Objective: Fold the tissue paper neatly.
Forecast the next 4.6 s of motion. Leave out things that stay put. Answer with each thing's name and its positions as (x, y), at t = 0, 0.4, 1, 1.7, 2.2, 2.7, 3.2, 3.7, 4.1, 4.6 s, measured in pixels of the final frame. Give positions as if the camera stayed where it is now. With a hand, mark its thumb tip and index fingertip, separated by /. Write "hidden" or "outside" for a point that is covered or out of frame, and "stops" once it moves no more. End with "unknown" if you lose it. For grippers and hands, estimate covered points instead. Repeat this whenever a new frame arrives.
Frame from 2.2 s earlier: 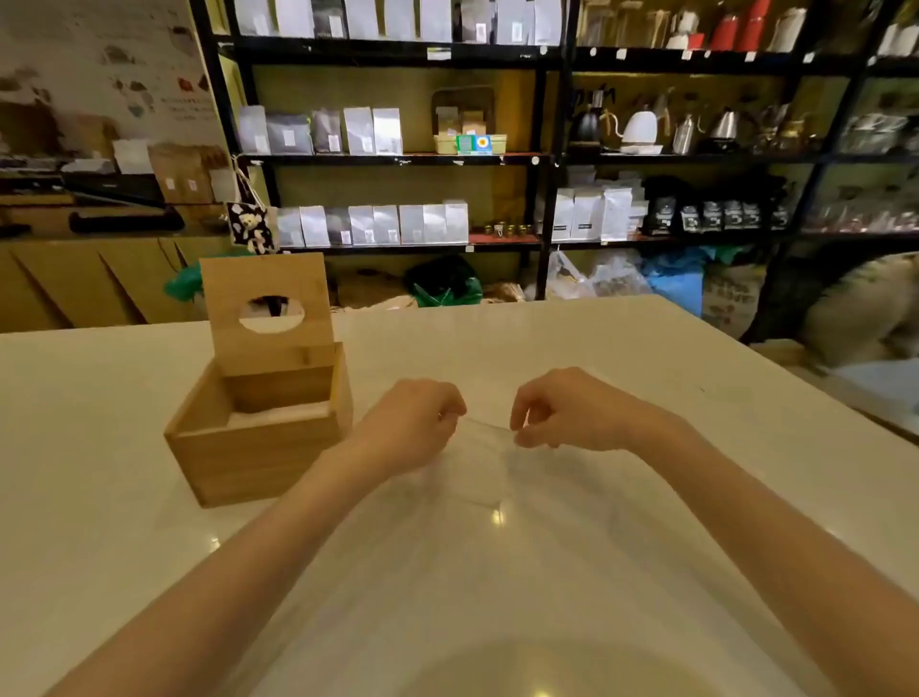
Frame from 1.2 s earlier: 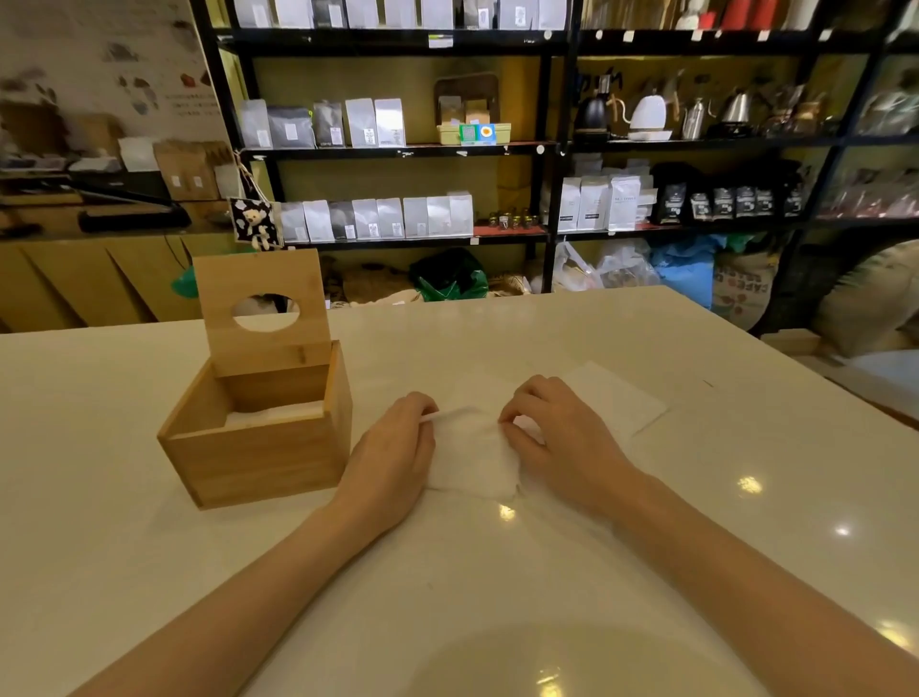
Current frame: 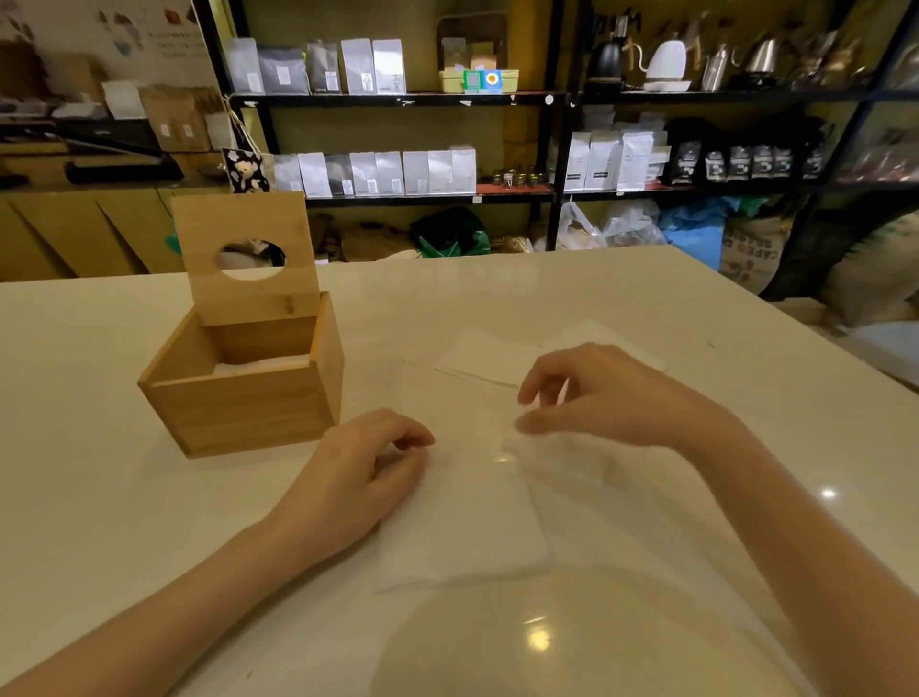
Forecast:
white folded tissue: (567, 448) (567, 448) (578, 435) (541, 403) (419, 356) (481, 502) (456, 512) stops
left hand: (433, 444)/(444, 438) (540, 411)/(519, 392) (532, 415)/(535, 411) (541, 381)/(547, 381) (424, 349)/(424, 322) (425, 456)/(457, 441) (419, 457)/(431, 456) (427, 459)/(434, 447) (471, 312)/(487, 303) (479, 331)/(480, 330)
right hand: (512, 426)/(516, 406) (586, 361)/(577, 341) (582, 383)/(579, 381) (537, 327)/(528, 323) (490, 367)/(473, 352) (503, 458)/(498, 450) (502, 492)/(497, 479) (497, 483)/(493, 441) (532, 328)/(519, 313) (527, 357)/(531, 371)

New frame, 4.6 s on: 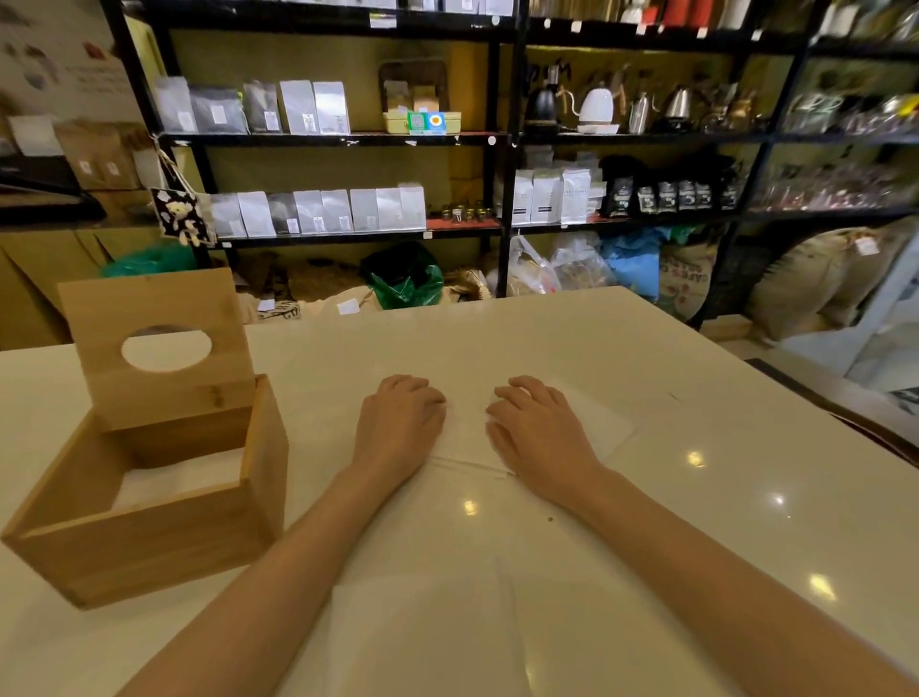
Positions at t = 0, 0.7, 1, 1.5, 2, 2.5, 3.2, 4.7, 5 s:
white folded tissue: (467, 431) (453, 372) (443, 495) (433, 600) (423, 610) (408, 609) (408, 609) hidden hidden
white folded tissue: (596, 424) (596, 424) (596, 424) (596, 424) (596, 424) (596, 424) (578, 419) (434, 647) (424, 666)
left hand: (441, 400)/(441, 397) (399, 342)/(406, 326) (366, 490)/(375, 468) (369, 605)/(375, 600) (381, 619)/(392, 578) (538, 405)/(536, 389) (549, 383)/(553, 375) (365, 603)/(367, 585) (367, 604)/(370, 590)
right hand: (494, 430)/(499, 441) (509, 354)/(508, 348) (508, 494)/(486, 483) (481, 603)/(474, 603) (468, 604)/(462, 552) (604, 391)/(589, 389) (612, 408)/(611, 403) (483, 573)/(489, 586) (487, 606)/(495, 602)

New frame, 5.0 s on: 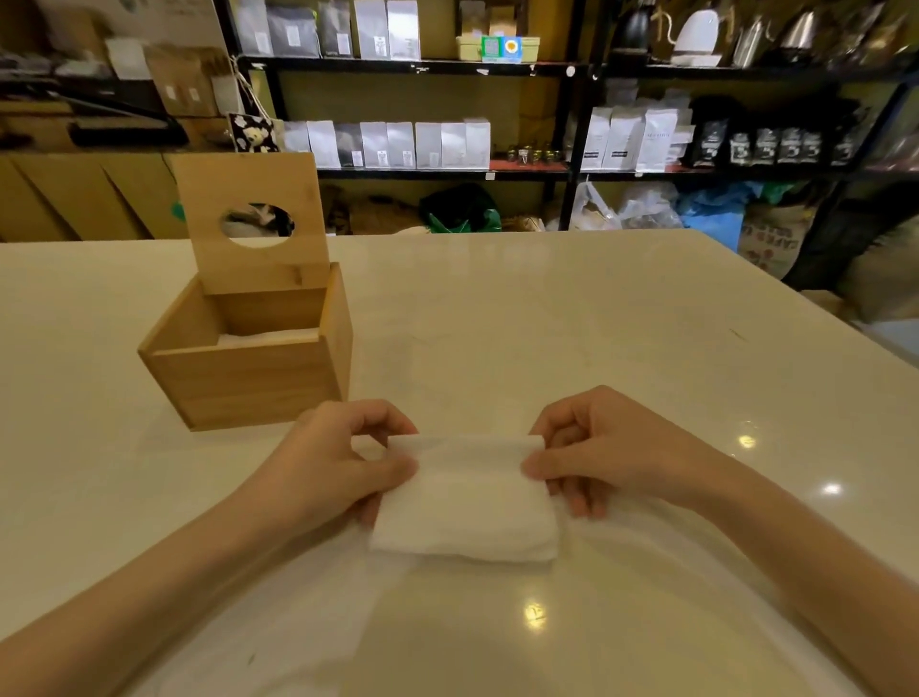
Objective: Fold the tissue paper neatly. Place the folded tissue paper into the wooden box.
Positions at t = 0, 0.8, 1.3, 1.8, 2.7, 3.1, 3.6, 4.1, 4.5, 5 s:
white folded tissue: (467, 497) (464, 499) (466, 491) (405, 399) (283, 331) (288, 350) (278, 343) (287, 352) (274, 338) (269, 330)
left hand: (418, 457)/(422, 444) (435, 478)/(443, 441) (435, 464)/(445, 412) (341, 371)/(355, 361) (227, 292)/(220, 299) (238, 311)/(229, 315) (225, 284)/(226, 304) (245, 259)/(247, 340) (232, 271)/(239, 363) (217, 262)/(244, 282)
right hand: (524, 474)/(531, 473) (505, 478)/(487, 456) (504, 471)/(478, 438) (458, 407)/(463, 390) (308, 294)/(322, 299) (321, 292)/(332, 306) (310, 267)/(302, 281) (302, 272)/(314, 326) (263, 260)/(294, 355) (265, 280)/(291, 293)

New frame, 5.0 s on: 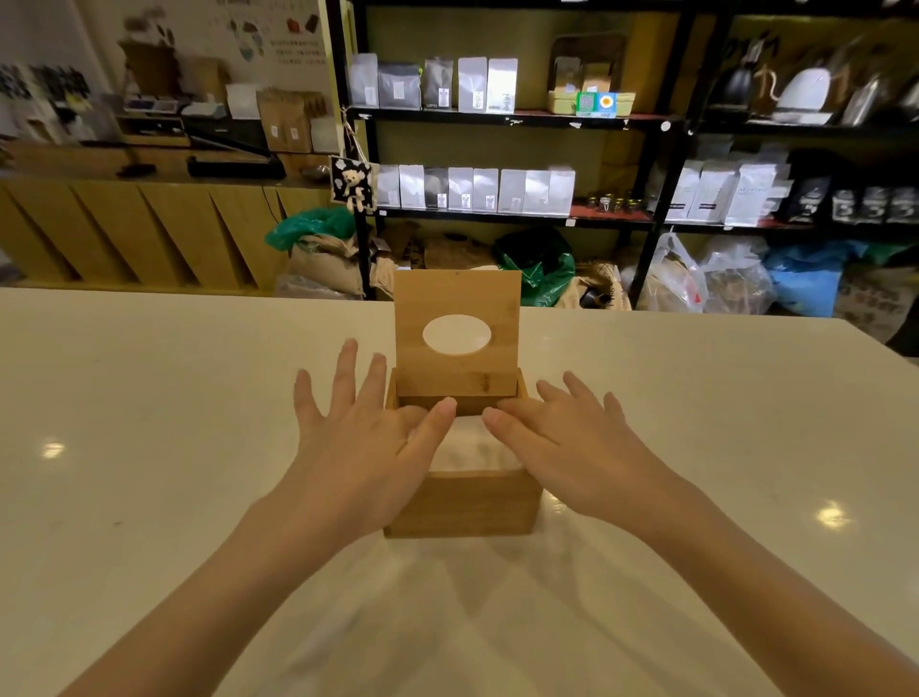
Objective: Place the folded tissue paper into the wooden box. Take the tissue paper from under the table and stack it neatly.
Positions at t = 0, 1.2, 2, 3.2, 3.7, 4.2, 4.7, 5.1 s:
left hand: (455, 393)/(442, 390) outside outside unknown
right hand: (486, 406)/(483, 402) outside outside outside/(527, 672) outside/(535, 684) outside outside outside

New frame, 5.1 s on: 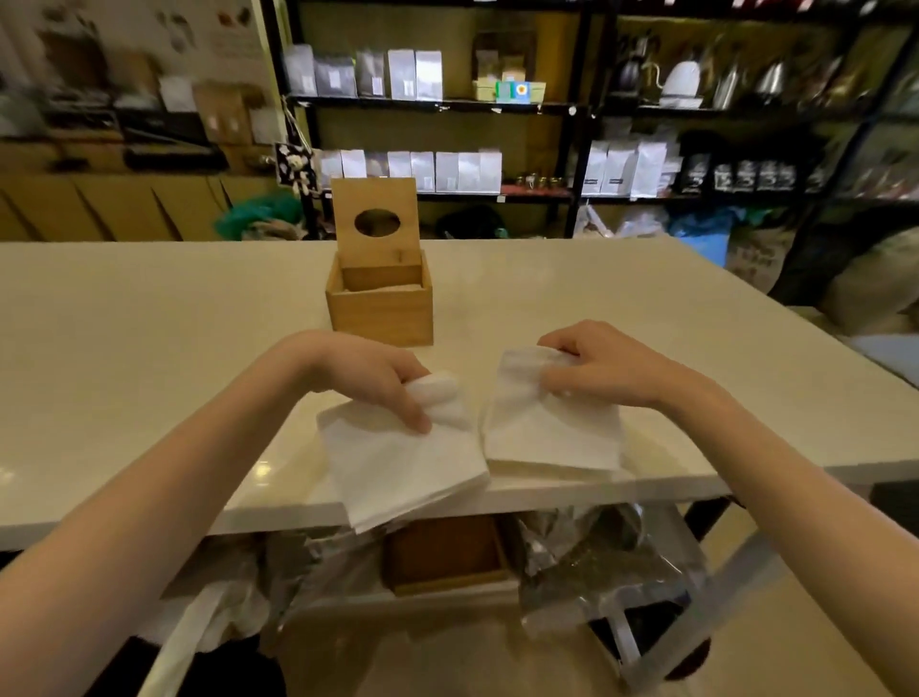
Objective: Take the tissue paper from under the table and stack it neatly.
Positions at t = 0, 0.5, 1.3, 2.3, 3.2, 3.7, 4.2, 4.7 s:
stack of white tissues: (402, 453) (402, 366) (403, 377) (403, 377) (403, 377) (393, 390) stops
stack of white tissues: (553, 414) (509, 363) (517, 346) (412, 296) (395, 343) stops
left hand: (436, 427)/(445, 422) (431, 375)/(435, 370) (505, 348)/(505, 350) (393, 289)/(398, 314) (370, 343)/(369, 331) (375, 365)/(390, 342) (381, 368)/(387, 350) (381, 375)/(381, 333)
right hand: (541, 379)/(561, 387) (500, 353)/(507, 358) (512, 345)/(503, 334) (452, 289)/(434, 297) (431, 339)/(439, 311) (431, 366)/(422, 343) (431, 372)/(427, 358) (430, 370)/(428, 326)

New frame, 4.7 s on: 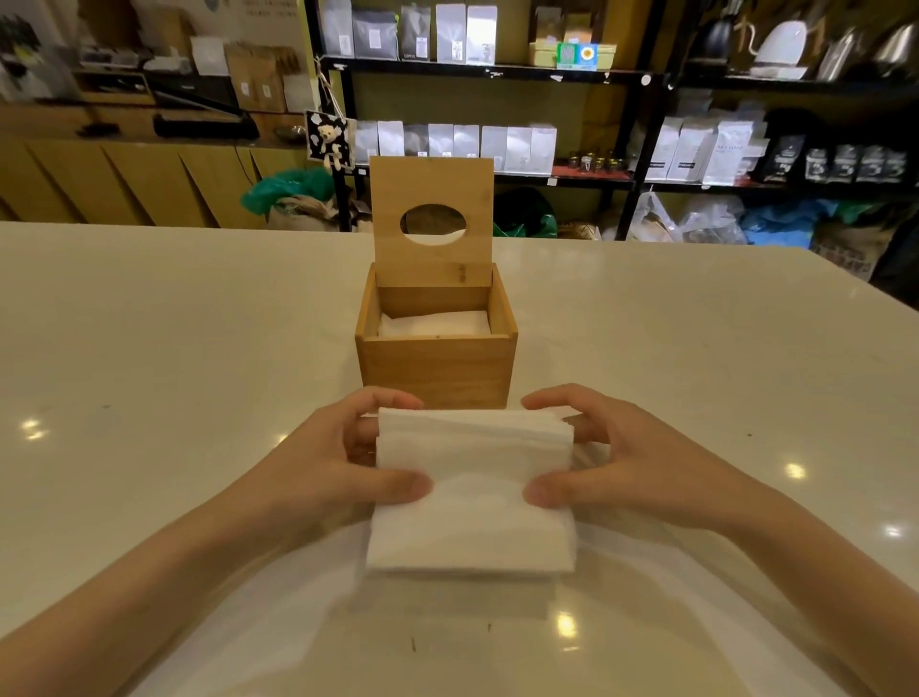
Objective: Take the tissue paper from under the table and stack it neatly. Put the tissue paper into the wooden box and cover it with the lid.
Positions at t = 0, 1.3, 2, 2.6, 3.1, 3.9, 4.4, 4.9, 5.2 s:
stack of white tissues: (471, 568) (417, 302) (413, 324) hidden hidden hidden hidden hidden hidden
stack of white tissues: (474, 489) (434, 272) (431, 311) (442, 363) (446, 354) stops
left hand: (438, 500)/(436, 414) (405, 248)/(394, 251) (400, 295)/(387, 299) (414, 341)/(379, 359) (424, 333)/(393, 314) (427, 379)/(409, 342) (407, 382)/(392, 339) (425, 363)/(436, 296) (413, 373)/(404, 323)
right hand: (519, 494)/(511, 408) (455, 253)/(472, 264) (460, 302)/(466, 309) (474, 322)/(488, 335) (479, 318)/(494, 310) (491, 370)/(492, 343) (475, 349)/(472, 321) (480, 378)/(465, 324) (484, 383)/(496, 351)

